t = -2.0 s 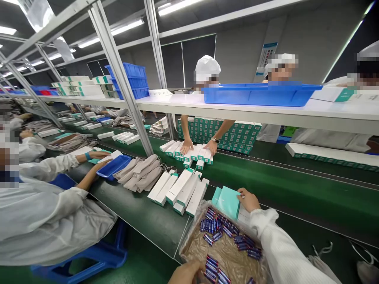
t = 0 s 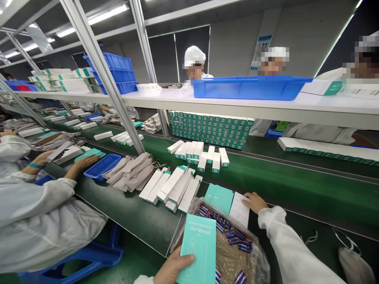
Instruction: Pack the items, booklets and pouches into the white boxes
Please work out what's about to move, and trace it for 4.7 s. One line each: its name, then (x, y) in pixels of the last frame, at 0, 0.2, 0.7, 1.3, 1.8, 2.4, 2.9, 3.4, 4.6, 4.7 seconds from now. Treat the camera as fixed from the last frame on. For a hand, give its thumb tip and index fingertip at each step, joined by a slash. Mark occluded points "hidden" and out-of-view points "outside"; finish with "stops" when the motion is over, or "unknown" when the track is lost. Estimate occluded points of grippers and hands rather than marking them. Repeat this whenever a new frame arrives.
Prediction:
teal user manual: (198, 251) (198, 253) (200, 242) (235, 261) (232, 262) (242, 232) (241, 283) (236, 255) (143, 270) (145, 269)
white instruction leaflet: (240, 209) (241, 209) (250, 196) (217, 255) (214, 255) (228, 228) (219, 262) (213, 251) (114, 283) (115, 279)
gray drawstring pouch: (326, 279) (326, 279) (326, 279) (326, 279) (310, 268) outside (236, 264) (207, 253) outside outside
handful of batteries: hidden hidden hidden hidden hidden hidden hidden hidden (198, 222) (181, 224)
left hand: (194, 250)/(201, 243) (193, 252)/(201, 244) (198, 234)/(201, 229) (220, 241)/(222, 237) (217, 244)/(221, 242) (225, 225)/(234, 215) (222, 246)/(229, 231) (213, 278)/(222, 239) (122, 276)/(125, 257) (119, 279)/(125, 257)
right hand: (244, 199)/(244, 197) (246, 199)/(245, 198) (263, 185)/(260, 186) (247, 224)/(246, 219) (312, 279)/(310, 261) outside/(242, 277) (249, 241)/(244, 221) (230, 259)/(238, 237) (196, 226)/(192, 218) (179, 231)/(174, 221)

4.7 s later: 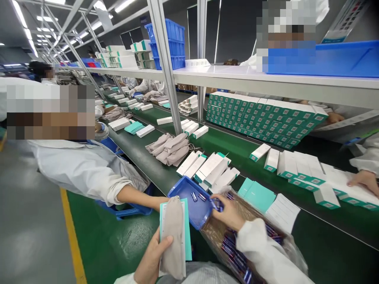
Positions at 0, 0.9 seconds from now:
teal user manual: (187, 231) (198, 227)
white instruction leaflet: (163, 229) (177, 220)
gray drawstring pouch: (174, 237) (187, 226)
left hand: (172, 232)/(169, 215) (186, 223)/(184, 210)
right hand: (215, 210)/(209, 200) (229, 258)/(222, 231)

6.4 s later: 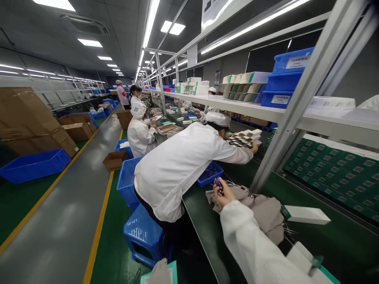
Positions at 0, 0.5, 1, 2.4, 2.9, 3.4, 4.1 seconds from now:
right hand: (219, 179)/(216, 181) (209, 162)/(209, 162) outside unknown

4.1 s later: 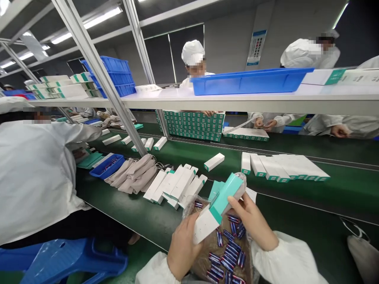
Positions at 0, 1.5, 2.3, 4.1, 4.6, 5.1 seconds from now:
gray drawstring pouch: (238, 189) (215, 214) hidden hidden hidden hidden
white product box: (204, 226) (213, 249) (217, 238) (220, 255) (226, 173) (214, 152)
plastic-lined cardboard battery tray: (220, 248) (220, 248) (220, 248) (220, 248) (204, 215) (211, 228)
left hand: (202, 239)/(203, 214) (220, 235)/(217, 223) (220, 239)/(215, 214) (226, 241)/(221, 230) (178, 225)/(179, 213) unknown
right hand: (228, 197)/(226, 189) (236, 225)/(232, 224) (224, 218)/(224, 220) (223, 235)/(216, 223) (224, 173)/(225, 174) (211, 167)/(211, 167)

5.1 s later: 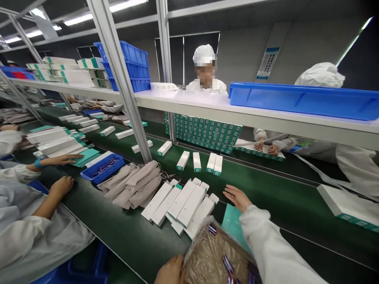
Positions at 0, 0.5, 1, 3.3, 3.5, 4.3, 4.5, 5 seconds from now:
plastic-lined cardboard battery tray: (234, 278) outside outside outside stops
teal user manual: hidden (245, 225) (245, 225) (248, 283) outside outside outside outside
white instruction leaflet: hidden (292, 247) (292, 247) hidden (327, 282) outside outside outside
right hand: (228, 186)/(227, 185) outside (262, 240)/(258, 238) unknown

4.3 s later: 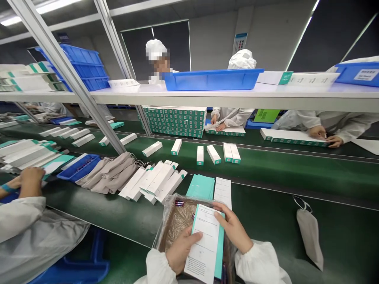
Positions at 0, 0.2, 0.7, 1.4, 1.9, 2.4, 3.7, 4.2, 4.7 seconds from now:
teal user manual: (220, 245) (221, 250) (212, 239) (211, 200) (208, 251) (214, 213) hidden hidden (219, 186)
white instruction leaflet: (203, 243) (206, 248) (198, 233) (196, 227) (195, 223) (183, 244) hidden hidden (196, 203)
gray drawstring pouch: (310, 237) (310, 237) (304, 225) (236, 254) (219, 238) (202, 242) hidden hidden (233, 178)
white product box: hidden hidden hidden hidden hidden hidden (160, 179) (160, 181) (184, 225)
left hand: (204, 232)/(207, 228) (207, 233)/(209, 230) (199, 226)/(201, 223) (195, 207)/(210, 196) (202, 227)/(208, 225) (201, 232)/(207, 220) (165, 186)/(159, 179) (169, 183)/(160, 177) (188, 234)/(185, 215)
right hand: (214, 211)/(211, 204) (214, 213)/(210, 209) (298, 228)/(300, 223) (255, 266)/(222, 234) (215, 246)/(211, 221) (207, 233)/(217, 208) unknown

